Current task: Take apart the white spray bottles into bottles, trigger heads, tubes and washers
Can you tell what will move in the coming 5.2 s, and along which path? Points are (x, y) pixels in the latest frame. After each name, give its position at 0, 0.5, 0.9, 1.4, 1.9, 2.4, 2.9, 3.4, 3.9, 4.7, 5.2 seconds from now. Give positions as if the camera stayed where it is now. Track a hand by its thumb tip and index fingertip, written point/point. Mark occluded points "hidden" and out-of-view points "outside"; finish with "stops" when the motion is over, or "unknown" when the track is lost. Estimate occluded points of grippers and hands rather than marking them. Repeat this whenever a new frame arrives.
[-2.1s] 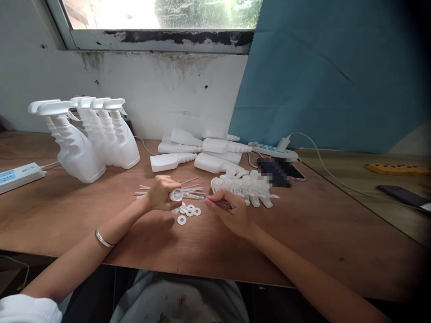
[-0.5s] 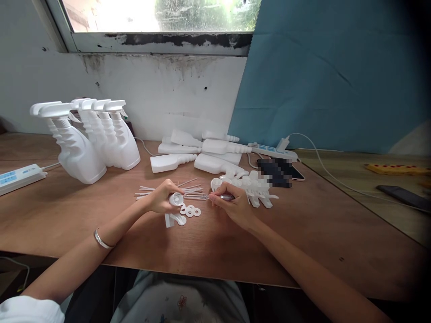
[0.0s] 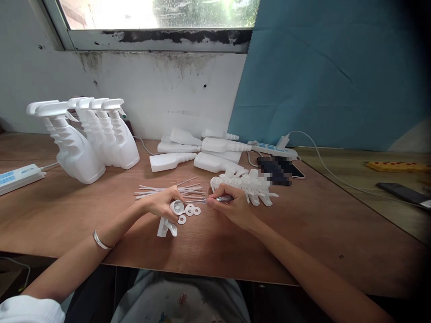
clear-handled screwdriver: (211, 199) (204, 207) (210, 200) (209, 203) (204, 203) (200, 209) (199, 211) (201, 202) (201, 201) (197, 209) (190, 223)
white trigger head: (171, 216) (178, 202) (174, 211) (167, 224) (162, 221) (158, 225) (159, 219) (160, 214) (161, 216) (162, 194) (199, 169)
left hand: (178, 219)/(170, 212) (182, 203)/(175, 202) (180, 212)/(173, 208) (173, 226)/(172, 221) (169, 229)/(166, 228) (162, 242)/(159, 237) unknown
right hand: (208, 199)/(218, 203) (205, 211)/(207, 219) (210, 198)/(221, 205) (206, 204)/(218, 206) (203, 203)/(211, 205) (201, 207)/(209, 208) (199, 210)/(208, 210) (202, 201)/(210, 203) (201, 201)/(205, 206) (199, 209)/(203, 215) (194, 226)/(195, 231)

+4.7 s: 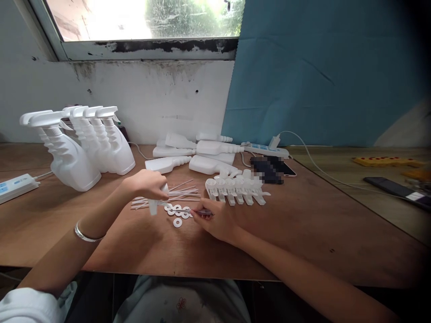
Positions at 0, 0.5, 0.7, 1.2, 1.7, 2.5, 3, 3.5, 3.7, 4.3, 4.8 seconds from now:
clear-handled screwdriver: (193, 212) (186, 225) (185, 225) (185, 226) (183, 227) stops
white trigger head: (158, 198) (194, 172) (192, 180) (205, 190) (208, 192) (209, 191) (209, 192) (210, 196) stops
white trigger head: hidden hidden hidden hidden hidden (267, 189) (260, 188) (260, 183) (260, 184) (254, 185) (257, 188)
left hand: (169, 197)/(159, 194) (201, 166)/(194, 168) (201, 175)/(194, 178) (211, 189)/(202, 187) (214, 191)/(207, 185) (213, 192)/(207, 181) (213, 182)/(204, 175) (253, 184)/(254, 180) (253, 187)/(252, 184) (243, 184)/(244, 184) (245, 177)/(248, 173)
right hand: (194, 211)/(197, 217) (189, 228)/(190, 233) (188, 228)/(189, 232) (188, 229)/(190, 232) (187, 230)/(189, 233) (185, 233)/(183, 221) (267, 185)/(266, 185) (259, 187)/(260, 186) (257, 187)/(260, 185) (256, 184)/(259, 179) (273, 184)/(275, 180)

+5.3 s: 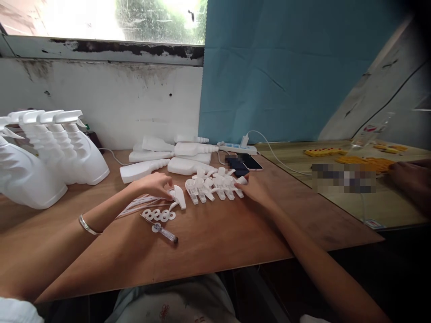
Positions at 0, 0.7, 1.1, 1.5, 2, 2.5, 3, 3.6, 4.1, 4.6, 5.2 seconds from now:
white plastic bottle: (90, 161) (90, 161) (90, 161) (90, 161) (90, 161) (84, 160) (97, 149) (139, 176) (111, 194) (95, 157) (144, 150)
white trigger head: (69, 118) (69, 118) (69, 118) (69, 118) (69, 118) (69, 118) (105, 99) (213, 160) (204, 167) (286, 150) (236, 173)
thin white dip tube: hidden hidden hidden hidden hidden hidden hidden hidden hidden (216, 128) (181, 145)
left hand: (174, 198)/(171, 187) (175, 195)/(176, 188) (187, 189)/(184, 181) (186, 191)/(182, 181) (110, 155)/(121, 155) (97, 168)/(78, 168) (110, 164)/(98, 161) (142, 195)/(139, 183) (114, 175)/(125, 183) (83, 149)/(87, 157) (141, 156)/(142, 149)
right hand: (236, 184)/(242, 182) (235, 183)/(237, 175) (236, 178)/(239, 174) (239, 171)/(244, 171) unknown

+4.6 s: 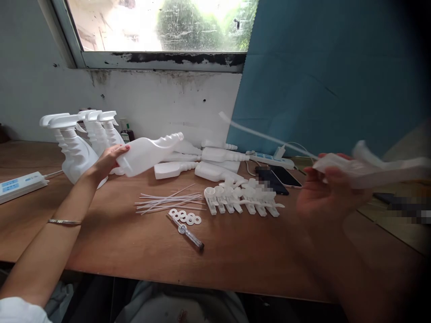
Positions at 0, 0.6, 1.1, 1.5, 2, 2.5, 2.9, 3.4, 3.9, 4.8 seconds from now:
white plastic bottle: (145, 154) (181, 151) (179, 155) stops
white trigger head: (367, 170) (284, 189) (235, 199) (209, 220) (205, 220) (216, 213) (213, 215) stops
thin white dip tube: (266, 136) (220, 150) (181, 179) (141, 196) (140, 200) (126, 171) (169, 181) (167, 196) hidden hidden
left hand: (131, 145)/(131, 152) (171, 156)/(173, 150) (180, 164)/(180, 155) (197, 213)/(185, 220) (192, 215)/(184, 223) (165, 187)/(163, 194) (139, 198)/(138, 199) (134, 199)/(136, 198) (166, 206)/(169, 196) (171, 198)/(172, 191)
right hand: (327, 163)/(343, 163) (263, 183)/(274, 180) (222, 202)/(229, 195) (195, 227)/(201, 213) (193, 227)/(192, 213) (202, 215)/(202, 206) (199, 219)/(199, 210) stops

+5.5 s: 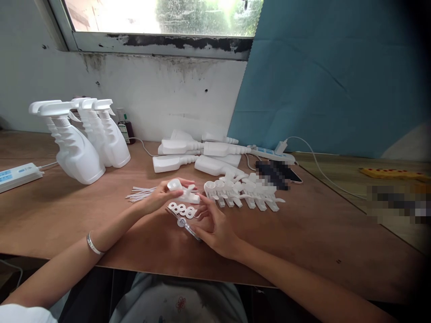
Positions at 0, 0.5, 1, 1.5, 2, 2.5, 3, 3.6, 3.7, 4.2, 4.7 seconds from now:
clear-handled screwdriver: (185, 224) (193, 210) (199, 207) (200, 215) (205, 206) (205, 208) (206, 210) (204, 214) (201, 215) (205, 206) (204, 213)
white trigger head: (183, 191) (170, 180) (175, 190) (177, 199) (175, 199) (174, 202) (175, 197) (179, 198) (179, 198) (177, 199) (177, 194)
white ring washer: hidden (166, 178) (176, 190) (178, 199) (177, 199) (174, 202) (177, 197) (181, 198) (181, 198) (179, 199) (179, 194)
left hand: (185, 192)/(192, 186) (177, 183)/(174, 179) (177, 194)/(179, 188) (181, 202)/(180, 196) (180, 204)/(176, 199) (181, 203)/(181, 198) (180, 201)/(179, 197) (182, 201)/(174, 198) (183, 202)/(175, 198) (181, 202)/(175, 199) (180, 198)/(175, 195)
right hand: (193, 225)/(196, 197) (200, 216)/(199, 216) (203, 213)/(202, 213) (202, 216)/(207, 229) (204, 207)/(215, 212) (205, 210)/(216, 215) (207, 212)/(215, 220) (205, 214)/(212, 227) (203, 217)/(210, 231) (206, 207)/(216, 214) (205, 215)/(212, 227)

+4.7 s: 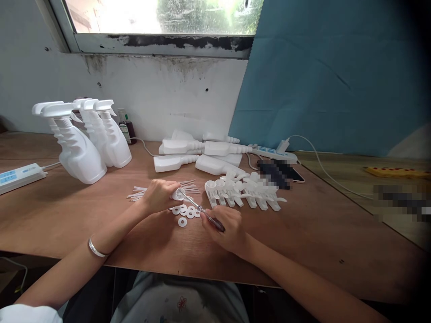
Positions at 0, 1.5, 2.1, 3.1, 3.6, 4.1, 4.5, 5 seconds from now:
clear-handled screwdriver: (205, 213) (208, 212) (213, 218) (203, 227) (205, 224) (208, 209) (203, 203) (195, 208)
white trigger head: (178, 194) (175, 198) (173, 182) (202, 168) (213, 178) (208, 179) stops
white ring washer: (180, 194) hidden (192, 229) stops
left hand: (181, 198)/(176, 194) (180, 194)/(183, 196) (178, 183)/(171, 178) (210, 169)/(199, 166) (218, 172)/(206, 172) (185, 157)/(182, 161) (179, 215)/(186, 204) (179, 232)/(187, 210)
right hand: (206, 215)/(213, 227) (207, 213)/(221, 218) (214, 218)/(229, 221) (206, 229)/(217, 233) (207, 227)/(217, 230) (207, 210)/(209, 213) (202, 206)/(202, 202) (198, 214)/(196, 204)

